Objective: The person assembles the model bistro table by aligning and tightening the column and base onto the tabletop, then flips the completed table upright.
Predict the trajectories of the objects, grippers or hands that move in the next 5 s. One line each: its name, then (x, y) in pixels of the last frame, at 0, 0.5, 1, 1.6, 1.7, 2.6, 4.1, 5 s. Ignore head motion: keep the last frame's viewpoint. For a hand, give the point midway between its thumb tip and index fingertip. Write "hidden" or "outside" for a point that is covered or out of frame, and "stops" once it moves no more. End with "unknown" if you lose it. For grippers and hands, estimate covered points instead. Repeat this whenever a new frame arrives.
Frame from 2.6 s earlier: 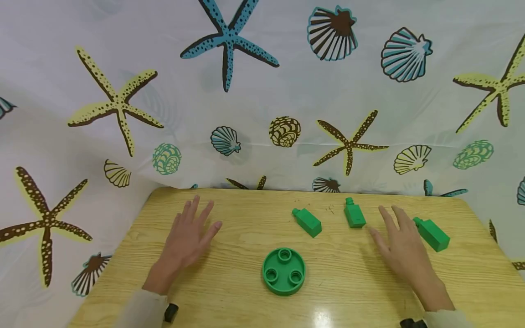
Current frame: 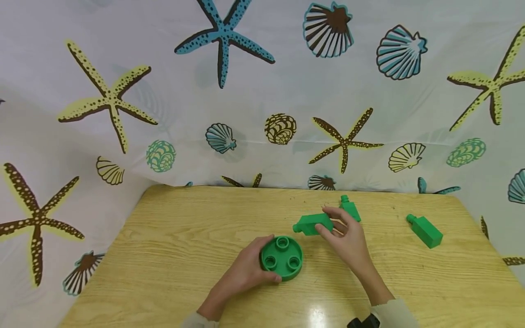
green square leg with threaded tip: (313, 224) (312, 236) (306, 243) (303, 247) (303, 247) (301, 250) (298, 253) (292, 251)
right hand: (301, 213) (298, 222) (290, 228) (285, 232) (285, 232) (284, 236) (286, 240) (277, 236)

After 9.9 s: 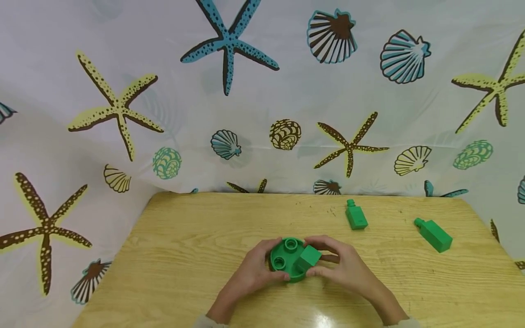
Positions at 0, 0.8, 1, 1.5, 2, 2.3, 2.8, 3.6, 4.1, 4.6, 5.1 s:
round green tabletop with three sockets: (290, 260) (289, 257) (290, 256) (292, 255) (297, 252) stops
green square leg with threaded tip: (307, 260) (307, 259) (307, 259) (306, 259) (299, 258) (293, 258) (292, 257) (286, 248) stops
green square leg with threaded tip: (355, 216) (356, 215) (356, 215) (356, 216) (358, 219) (354, 222) (348, 221) (334, 227) (322, 239) (321, 244) (316, 247)
left hand: (271, 246) (295, 246) (296, 246) (292, 247) (285, 244) (280, 242) (283, 244) (270, 235) stops
right hand: (290, 245) (333, 211) (333, 211) (335, 213) (342, 210) (340, 211) (331, 215) (317, 220) (307, 227) (304, 231) (300, 235)

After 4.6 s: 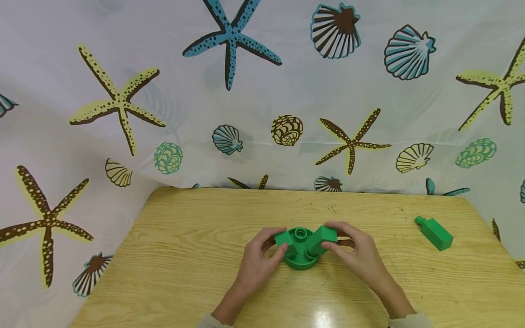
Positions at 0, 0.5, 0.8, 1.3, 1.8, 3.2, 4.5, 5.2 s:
green square leg with threaded tip: (322, 241) (317, 243) (318, 243) (317, 245) (315, 247) (308, 244) (318, 245) (317, 248)
right hand: (305, 227) (301, 231) (302, 231) (300, 232) (302, 232) (293, 233) (300, 232) (295, 237)

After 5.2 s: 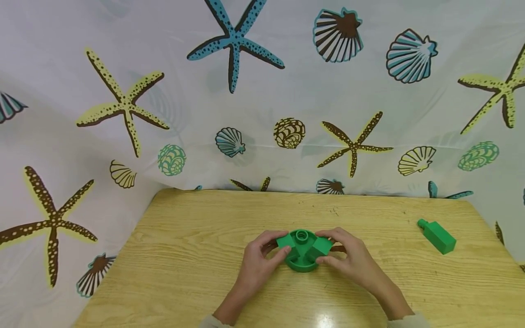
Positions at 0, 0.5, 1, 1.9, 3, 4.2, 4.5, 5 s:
green square leg with threaded tip: (288, 245) (288, 245) (287, 245) (285, 243) (291, 233) (304, 230) stops
green square leg with threaded tip: (319, 250) (319, 249) (319, 249) (320, 249) (311, 260) (296, 257) stops
green square leg with threaded tip: (438, 237) (438, 237) (438, 237) (438, 237) (437, 235) (407, 224) (395, 221) (374, 222)
left hand: (273, 232) (273, 232) (272, 232) (306, 237) (299, 246) (285, 245) stops
right hand: (297, 239) (297, 240) (298, 237) (365, 212) (412, 228) (384, 213) (374, 212) (355, 213)

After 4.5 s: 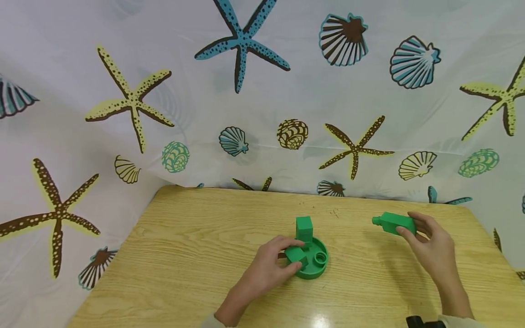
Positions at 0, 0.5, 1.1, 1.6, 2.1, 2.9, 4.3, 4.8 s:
green square leg with threaded tip: (395, 223) (375, 223) (349, 234) (335, 248) (330, 251) (326, 254) (319, 256) (317, 254)
right hand: (375, 215) (355, 215) (332, 222) (317, 232) (307, 238) (306, 241) (299, 243) (301, 241)

